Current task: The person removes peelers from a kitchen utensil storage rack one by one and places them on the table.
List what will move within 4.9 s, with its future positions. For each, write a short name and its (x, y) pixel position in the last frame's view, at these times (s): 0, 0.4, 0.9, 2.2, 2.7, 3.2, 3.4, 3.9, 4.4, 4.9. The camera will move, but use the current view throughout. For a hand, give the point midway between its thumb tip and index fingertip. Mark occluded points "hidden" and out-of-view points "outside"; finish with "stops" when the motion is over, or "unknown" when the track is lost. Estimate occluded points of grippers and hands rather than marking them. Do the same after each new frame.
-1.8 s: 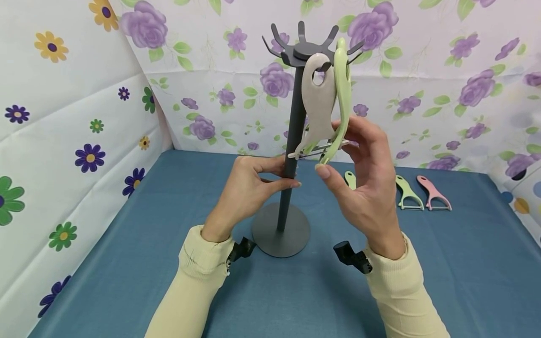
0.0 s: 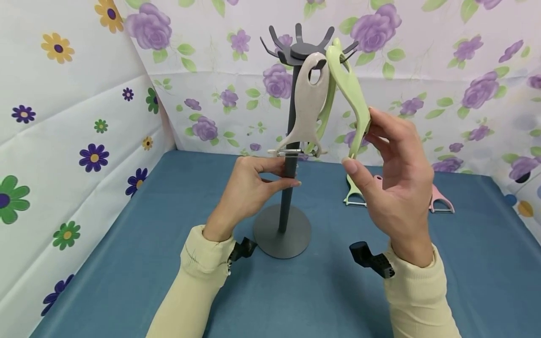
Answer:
light green peeler: (356, 99) (352, 99) (358, 100) (394, 105) (406, 108) (394, 120) (391, 120) (384, 139) (383, 146) (380, 156)
right hand: (351, 136) (346, 137) (345, 136) (361, 137) (374, 140) (370, 146) (368, 146) (367, 159) (366, 167) (365, 174)

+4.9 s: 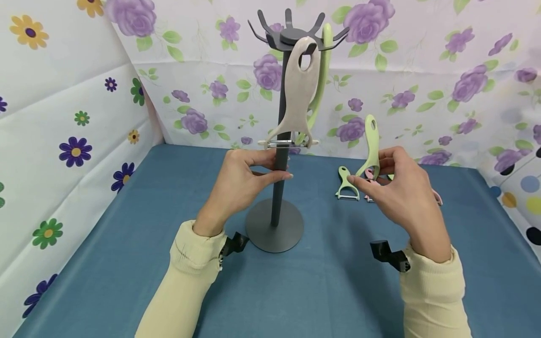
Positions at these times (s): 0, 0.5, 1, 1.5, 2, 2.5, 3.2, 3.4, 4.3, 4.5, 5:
light green peeler: (372, 150) (369, 159) (364, 169) (360, 179) (358, 183) (356, 190) (354, 200) (354, 203) (352, 215) stops
right hand: (357, 168) (353, 177) (351, 186) (349, 197) (348, 202) (347, 209) (345, 219) (344, 222) (343, 231) stops

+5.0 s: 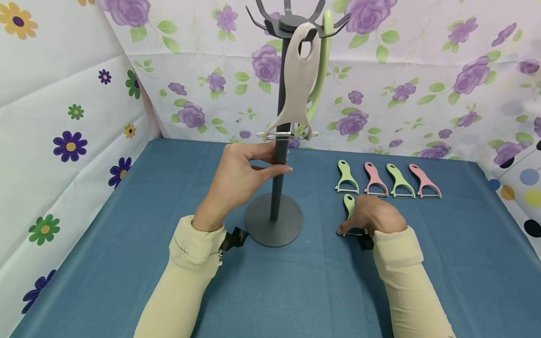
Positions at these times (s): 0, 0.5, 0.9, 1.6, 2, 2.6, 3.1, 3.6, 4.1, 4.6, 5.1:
right hand: (342, 228) (342, 229) (342, 226) (345, 206) (345, 199) (332, 186) (335, 183) (332, 171) (331, 154) (327, 149) (330, 143)

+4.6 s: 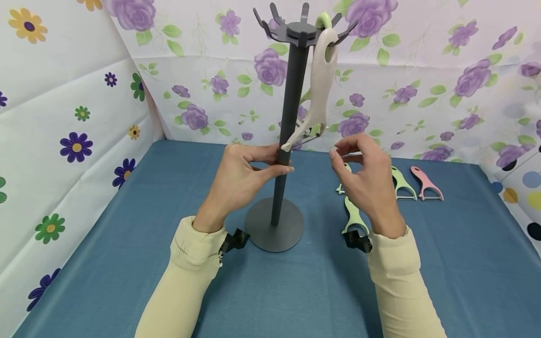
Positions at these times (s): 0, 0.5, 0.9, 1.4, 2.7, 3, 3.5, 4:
beige peeler: (320, 88) (320, 88) (320, 88) (344, 97) (346, 100) (341, 98) (340, 96) (355, 92)
dark gray utensil rack: (287, 132) (290, 134) (293, 135) (298, 136) (292, 135) stops
right hand: (328, 150) (331, 144) (333, 141) (317, 143) (329, 141) (328, 143) (329, 143) (337, 139)

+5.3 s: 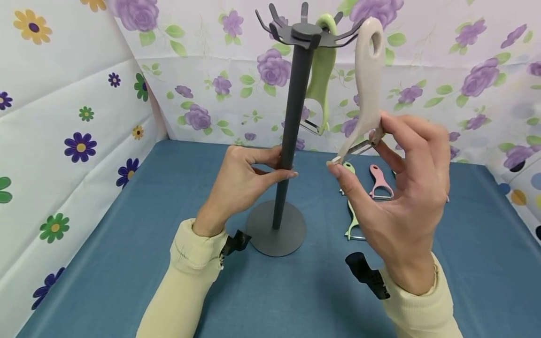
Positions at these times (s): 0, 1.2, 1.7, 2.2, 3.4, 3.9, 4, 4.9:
beige peeler: (368, 94) (399, 112) (401, 114) (415, 115) (419, 132) (418, 138) (418, 139) (414, 159)
right hand: (347, 140) (372, 147) (377, 148) (390, 145) (402, 154) (403, 154) (403, 155) (400, 172)

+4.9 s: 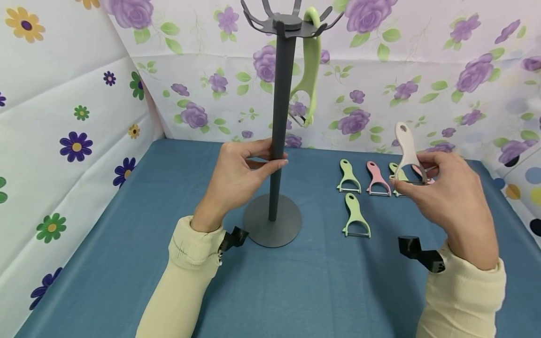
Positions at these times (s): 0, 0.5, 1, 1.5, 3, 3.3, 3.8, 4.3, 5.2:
beige peeler: (409, 155) (402, 164) (395, 175) (395, 185) (387, 211) stops
right hand: (396, 168) (391, 173) (387, 187) (387, 200) (379, 229) (379, 230) (380, 231) (379, 233) (379, 224)

